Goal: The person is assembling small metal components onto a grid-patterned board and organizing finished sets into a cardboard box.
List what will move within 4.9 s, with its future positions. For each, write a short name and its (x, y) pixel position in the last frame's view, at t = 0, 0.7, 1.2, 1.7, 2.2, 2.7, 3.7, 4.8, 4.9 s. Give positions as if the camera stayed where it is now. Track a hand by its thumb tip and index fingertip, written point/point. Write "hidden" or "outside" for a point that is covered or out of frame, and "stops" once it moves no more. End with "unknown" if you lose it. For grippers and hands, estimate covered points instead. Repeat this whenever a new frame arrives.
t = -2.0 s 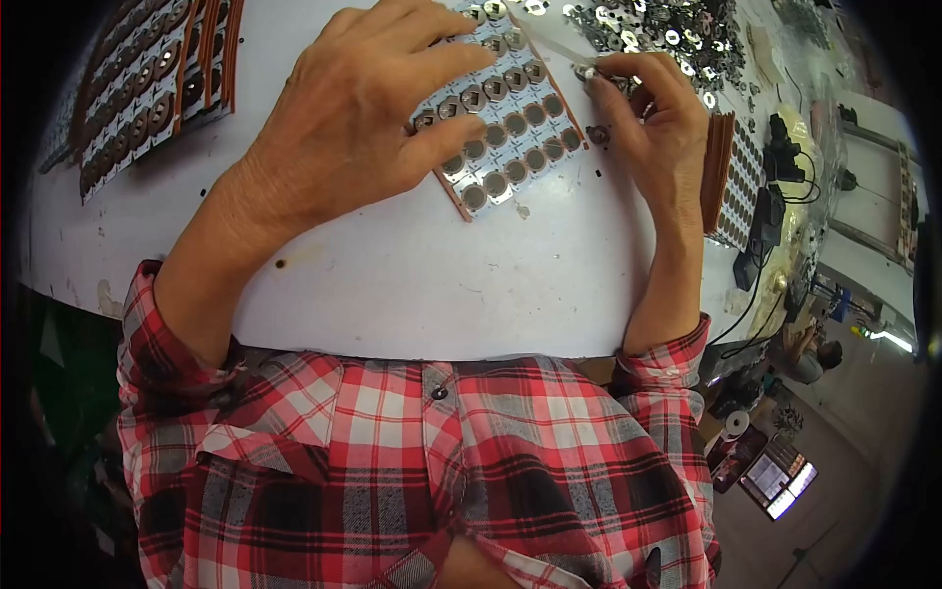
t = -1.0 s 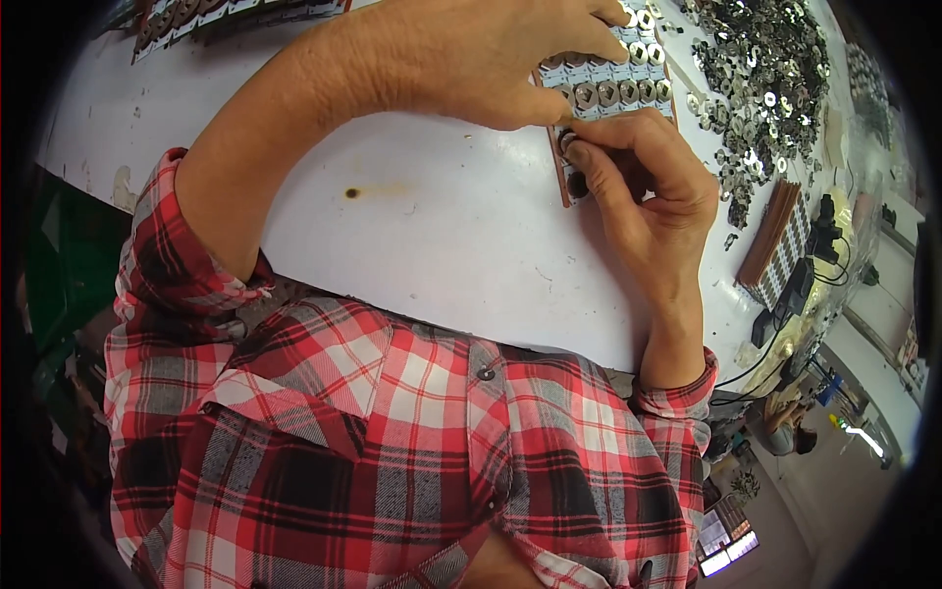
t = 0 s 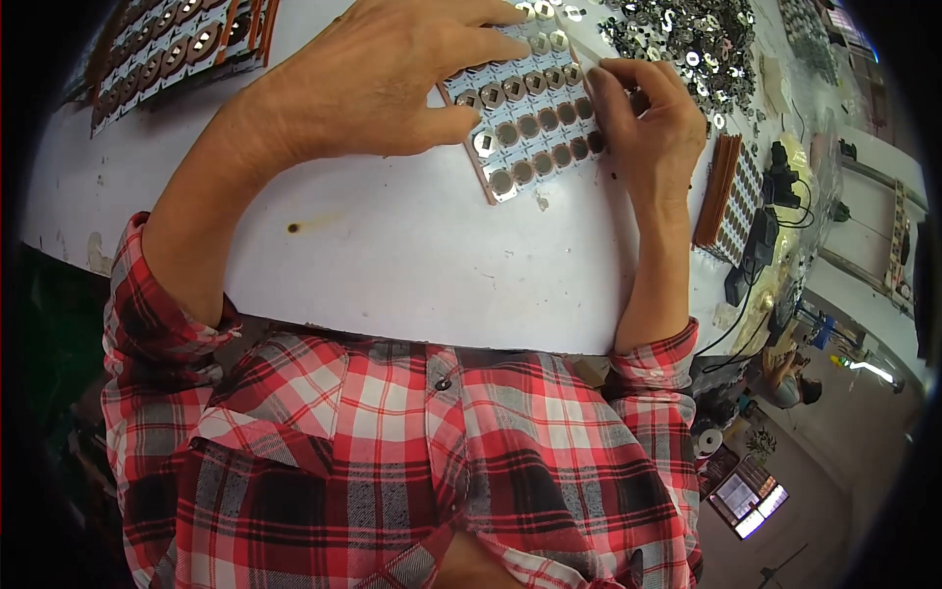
small round metal clip: (593, 71) (529, 142) (533, 133) (515, 137) (513, 136) (517, 139) (511, 144) stops
small round metal clip: hidden hidden hidden hidden hidden hidden (599, 155) (573, 110) (576, 112)
small round metal clip: hidden hidden hidden hidden hidden hidden (600, 160) (563, 118) (565, 118)
left hand: (468, 107)/(520, 40) (480, 106)/(525, 39) (480, 105)/(521, 36) (483, 101)/(524, 37) (488, 105)/(525, 40) (485, 108)/(525, 40) (482, 115)/(528, 47) (555, 108)/(552, 111) (557, 111)/(554, 115)
right hand: (612, 74)/(614, 65) (549, 135)/(535, 122) (552, 124)/(540, 115) (542, 135)/(529, 121) (522, 142)/(524, 120) (526, 136)/(524, 129) (606, 181)/(608, 142) (573, 139)/(592, 100) (574, 136)/(590, 104)

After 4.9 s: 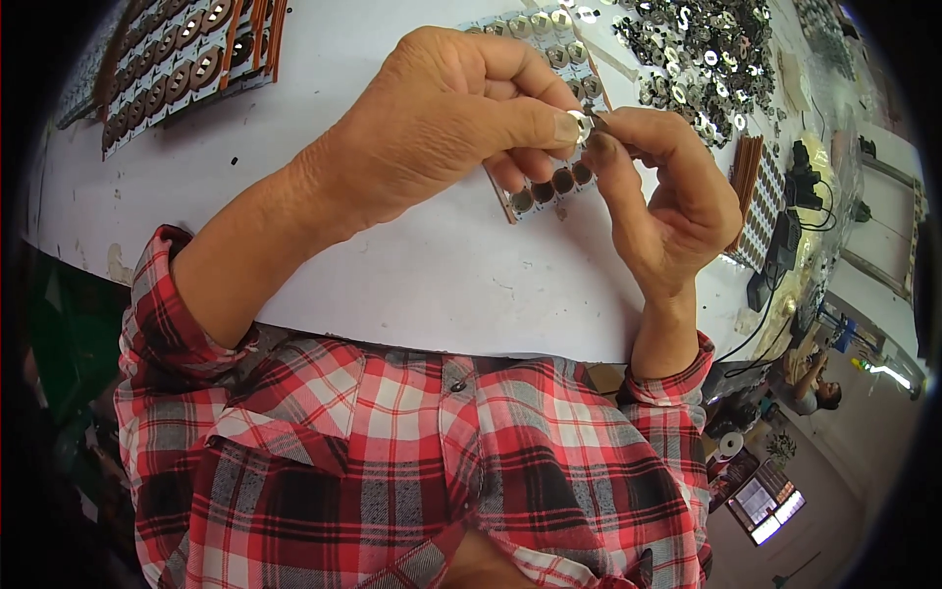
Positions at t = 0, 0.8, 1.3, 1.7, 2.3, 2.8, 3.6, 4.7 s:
small round metal clip: (592, 121) (576, 121) (585, 134) (557, 151) (548, 145) (547, 147) hidden (541, 132)
small round metal clip: (580, 127) (569, 124) (549, 126) hidden hidden hidden (579, 132) (571, 127)
left hand: (571, 122)/(569, 124) (541, 134)/(560, 107) (529, 121)/(546, 114) (538, 103)/(545, 109) (530, 96)/(536, 103) (525, 94)/(517, 100) (561, 127)/(568, 88) (523, 112)/(555, 79)
right hand: (590, 145)/(605, 112) (580, 127)/(566, 119) (603, 136)/(591, 125) (577, 148)/(563, 141) (562, 149)/(556, 134) (562, 152)/(557, 143) (610, 136)/(595, 102) (580, 127)/(575, 110)

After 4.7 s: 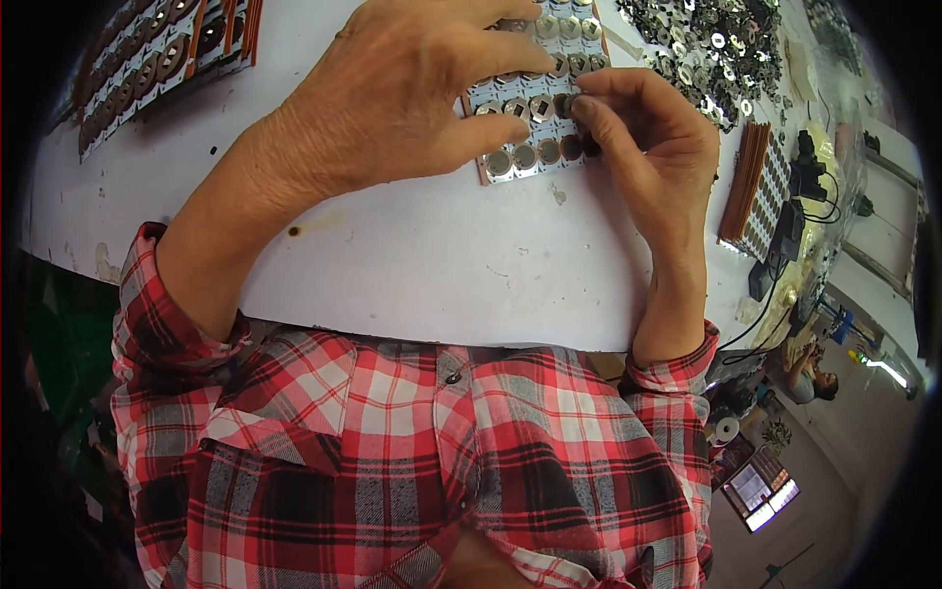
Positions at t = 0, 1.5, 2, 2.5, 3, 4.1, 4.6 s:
small round metal clip: hidden hidden hidden (666, 75) (585, 109) (574, 116) (576, 117)
left hand: (522, 89)/(557, 54) (512, 125)/(539, 56) (478, 124)/(528, 64) (482, 125)/(531, 66) (519, 96)/(549, 56) (482, 126)/(524, 69) (479, 127)/(525, 69)
right hand: (582, 107)/(577, 88) (577, 112)/(579, 96) (563, 124)/(560, 105) (671, 84)/(670, 71) (594, 110)/(590, 90) (588, 121)/(583, 111) (679, 85)/(677, 72)

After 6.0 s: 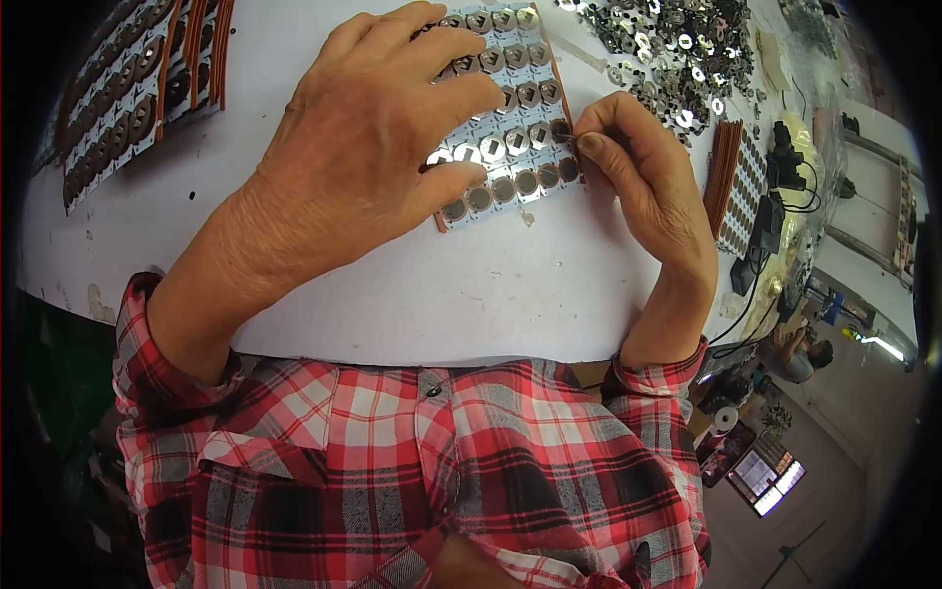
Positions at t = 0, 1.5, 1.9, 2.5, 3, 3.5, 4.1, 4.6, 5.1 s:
grid-patterned circuit board: (493, 106) (487, 119) (487, 123) (452, 83) (469, 86) (469, 82) (457, 81) stops
small round metal clip: (580, 140) (564, 144) (563, 152) (534, 88) stops
small round metal clip: hidden hidden hidden hidden (586, 114) (588, 129) (452, 185) (457, 187) (448, 189)
small round metal clip: hidden hidden hidden (604, 90) (558, 90) stops
left hand: (444, 153)/(485, 93) (463, 179)/(528, 133) (463, 180)/(524, 137) (405, 127)/(475, 76) (433, 134)/(497, 80) (430, 129)/(498, 77) (436, 138)/(489, 75) (427, 136)/(489, 72) (428, 141)/(493, 73)
right hand: (583, 134)/(586, 141) (576, 145)/(572, 134) (577, 153)/(569, 146) (611, 95)/(610, 84) (633, 120)/(625, 104) (593, 125)/(593, 104) (473, 177)/(473, 162) stops

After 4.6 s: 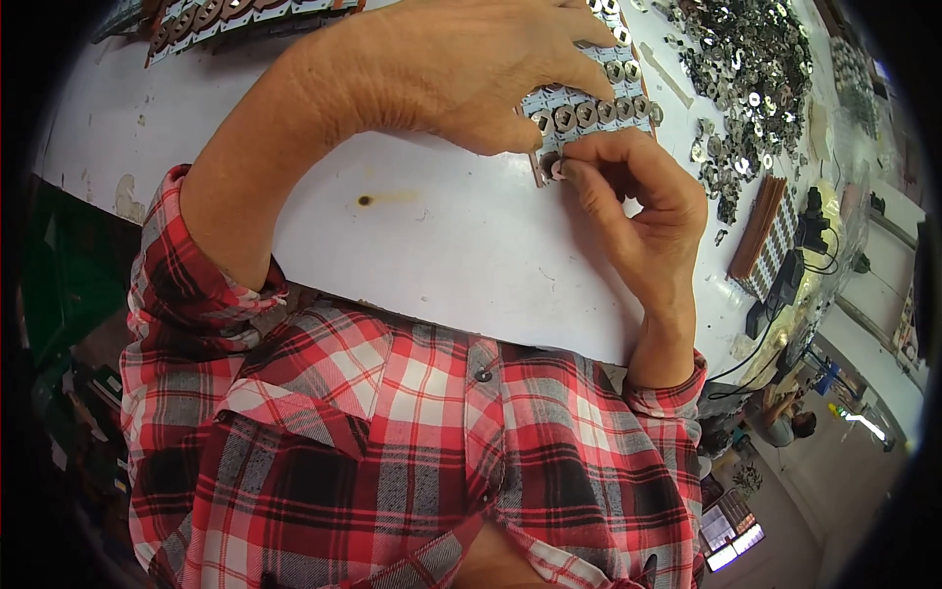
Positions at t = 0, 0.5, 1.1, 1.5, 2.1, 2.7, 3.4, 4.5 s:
small round metal clip: (655, 113) (655, 113) (655, 113) (647, 118) (603, 159) (596, 155) (574, 159) (571, 159)
left hand: (543, 118)/(604, 80) (542, 123)/(608, 82) (539, 126)/(607, 84) (546, 123)/(632, 90) (541, 124)/(605, 83) stops
right hand: (569, 173)/(569, 157) (563, 172)/(568, 156) (586, 161)/(584, 143) (656, 125)/(659, 105) (623, 150)/(608, 142) (612, 147)/(609, 138) (585, 162)/(589, 141) (587, 164)/(583, 149)

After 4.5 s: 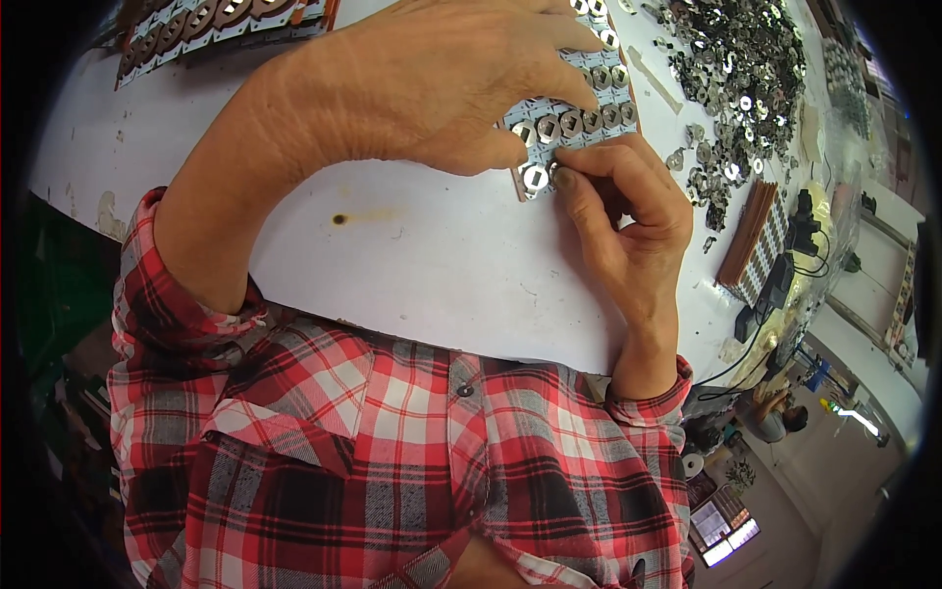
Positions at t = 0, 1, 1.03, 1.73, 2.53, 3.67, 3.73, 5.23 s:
small round metal clip: hidden (663, 152) (665, 160) (667, 166) (573, 168) stops
small round metal clip: hidden hidden hidden hidden (666, 146) (667, 156) (666, 158) (601, 161)
left hand: (527, 135)/(596, 89) (525, 133)/(601, 97) (537, 140)/(626, 110) (524, 134)/(589, 92) (531, 137)/(595, 96) (536, 135)/(602, 95) (528, 131)/(591, 93) (534, 137)/(594, 99)
right hand: (573, 175)/(570, 159) (668, 173)/(676, 151) (665, 174)/(673, 153) (665, 171)/(669, 148) (581, 174)/(584, 155) (680, 173)/(671, 155) (678, 172)/(670, 152) (602, 161)/(607, 142)

